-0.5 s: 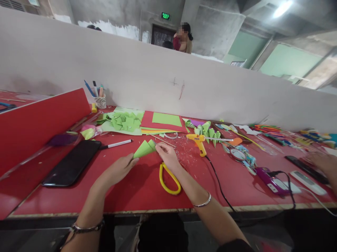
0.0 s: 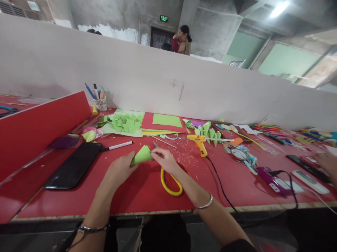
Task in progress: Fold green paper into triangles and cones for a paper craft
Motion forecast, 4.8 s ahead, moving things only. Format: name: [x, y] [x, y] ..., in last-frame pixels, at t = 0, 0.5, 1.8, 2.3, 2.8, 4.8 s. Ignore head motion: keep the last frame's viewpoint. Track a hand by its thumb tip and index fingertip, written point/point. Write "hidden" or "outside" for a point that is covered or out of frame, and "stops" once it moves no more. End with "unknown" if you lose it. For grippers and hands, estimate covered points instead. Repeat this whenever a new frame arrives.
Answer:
green paper cone: [141, 156] [139, 162] [130, 158] [110, 148] [105, 148] [99, 153]
green paper cone: hidden hidden [148, 152] [144, 156] [144, 157] [126, 154]
left hand: [138, 163]/[135, 161] [143, 166]/[139, 155] [132, 163]/[128, 155] [110, 157]/[108, 149] [105, 156]/[99, 145] [128, 157]/[130, 146]
right hand: [151, 154]/[150, 157] [148, 159]/[148, 163] [153, 154]/[155, 156] [152, 156]/[151, 156] [152, 156]/[150, 157] [171, 133]/[164, 136]

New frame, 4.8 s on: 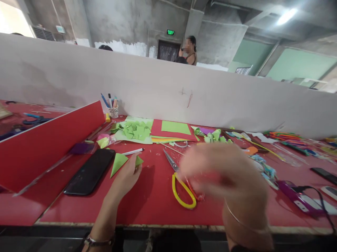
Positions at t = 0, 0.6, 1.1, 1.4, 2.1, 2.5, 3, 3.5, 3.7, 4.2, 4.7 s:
green paper cone: [138, 162] [120, 164] stops
green paper sheet: [176, 127] [177, 127] [176, 127] [176, 128] [176, 128] [160, 121] [155, 166] [148, 181] [150, 183] [148, 181] [144, 182]
scissors with yellow and red handles: [181, 182] [181, 182] [181, 182] [181, 182] [181, 182] [181, 182] [181, 182] [180, 180] [180, 179] [182, 172] [169, 140]
left hand: [140, 165]/[142, 153] [145, 170]/[145, 155] [145, 171]/[147, 158] [146, 170]/[147, 158] [144, 169]/[145, 156] [136, 164]/[131, 151] [131, 170]/[122, 150] [136, 192]/[141, 183] [136, 196]/[142, 186] [132, 196]/[138, 189] [131, 194]/[131, 195]
right hand: [186, 142]/[178, 145] [164, 133]/[169, 123] [167, 130]/[169, 128] [163, 131]/[169, 129] [166, 132]/[167, 130] [169, 125]/[168, 126] [178, 176]/[176, 180] [183, 188]/[187, 181] [184, 186]/[187, 181] [184, 177]/[186, 173] [170, 143]/[173, 140]

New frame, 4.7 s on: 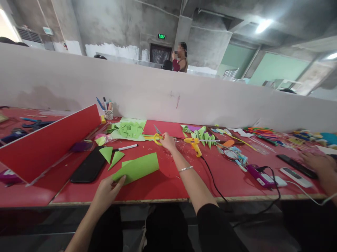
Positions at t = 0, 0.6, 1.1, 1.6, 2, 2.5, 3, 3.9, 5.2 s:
green paper sheet: [138, 168] [133, 161] [151, 144] [159, 147] [157, 153] [157, 156] [157, 158] [157, 162] [157, 160]
left hand: [127, 177]/[127, 180] [123, 167]/[122, 165] [152, 152]/[150, 149] [151, 146]/[148, 140] [155, 152]/[156, 154] [155, 151]/[155, 154] [154, 151]/[154, 157] [155, 153]/[153, 159] [158, 157]/[158, 159]
right hand: [160, 139]/[163, 136] [158, 133]/[158, 132] [154, 146]/[148, 149] [160, 149]/[160, 146] [161, 151]/[160, 148] [158, 156]/[157, 151] [163, 149]/[160, 149] [167, 146]/[162, 149] [167, 145]/[161, 148]

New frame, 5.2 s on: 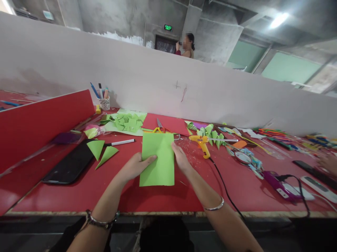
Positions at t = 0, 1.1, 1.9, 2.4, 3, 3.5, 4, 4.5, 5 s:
green paper sheet: [157, 160] [156, 152] [156, 151] [154, 149] [152, 147] [150, 145] [146, 141] [154, 137] [156, 137]
left hand: [158, 157]/[158, 159] [156, 155]/[157, 154] [158, 158]/[157, 168] [156, 156]/[154, 168] [154, 153]/[152, 164] [152, 151]/[150, 161] [150, 149]/[149, 157] [143, 146]/[141, 135] [149, 151]/[156, 143]
right hand: [171, 142]/[162, 145] [168, 145]/[159, 152] [167, 145]/[157, 151] [165, 147]/[157, 155] [164, 148]/[158, 156] [164, 147]/[165, 163] [163, 148]/[163, 158] [168, 143]/[167, 149] [170, 142]/[168, 143]

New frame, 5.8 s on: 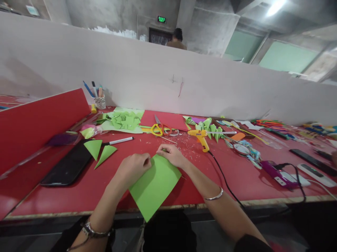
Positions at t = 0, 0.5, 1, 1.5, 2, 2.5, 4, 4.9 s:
green paper sheet: [155, 185] [153, 173] [153, 170] [160, 183] [153, 177] [139, 180] [150, 176] [147, 173]
left hand: [146, 161]/[146, 166] [131, 160]/[129, 166] [138, 154]/[136, 160] [152, 160]/[144, 169] [143, 157]/[133, 165] [128, 160]/[120, 170] [143, 157]/[136, 167] [137, 152]/[129, 162]
right hand: [156, 152]/[158, 156] [160, 146]/[162, 151] [161, 145]/[163, 150] [155, 161]/[153, 163] [162, 156]/[162, 158] [162, 149]/[160, 151] [158, 157]/[157, 160] [163, 158]/[164, 159]

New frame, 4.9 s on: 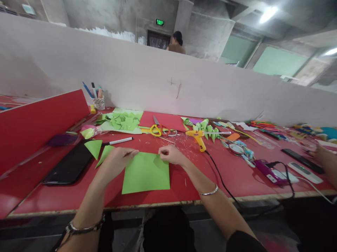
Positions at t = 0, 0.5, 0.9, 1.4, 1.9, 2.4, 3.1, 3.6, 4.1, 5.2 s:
green paper sheet: [147, 172] [148, 177] [148, 181] [149, 180] [152, 154] [147, 155] [153, 176] [158, 169] [155, 175] [154, 176]
right hand: [162, 157]/[163, 159] [163, 152]/[163, 155] [152, 163]/[152, 165] [152, 162]/[152, 165] [160, 143]/[159, 147] [157, 149]/[161, 146] [140, 165]/[139, 154] [170, 148]/[169, 152] [172, 156]/[172, 153] [174, 171]/[176, 158]

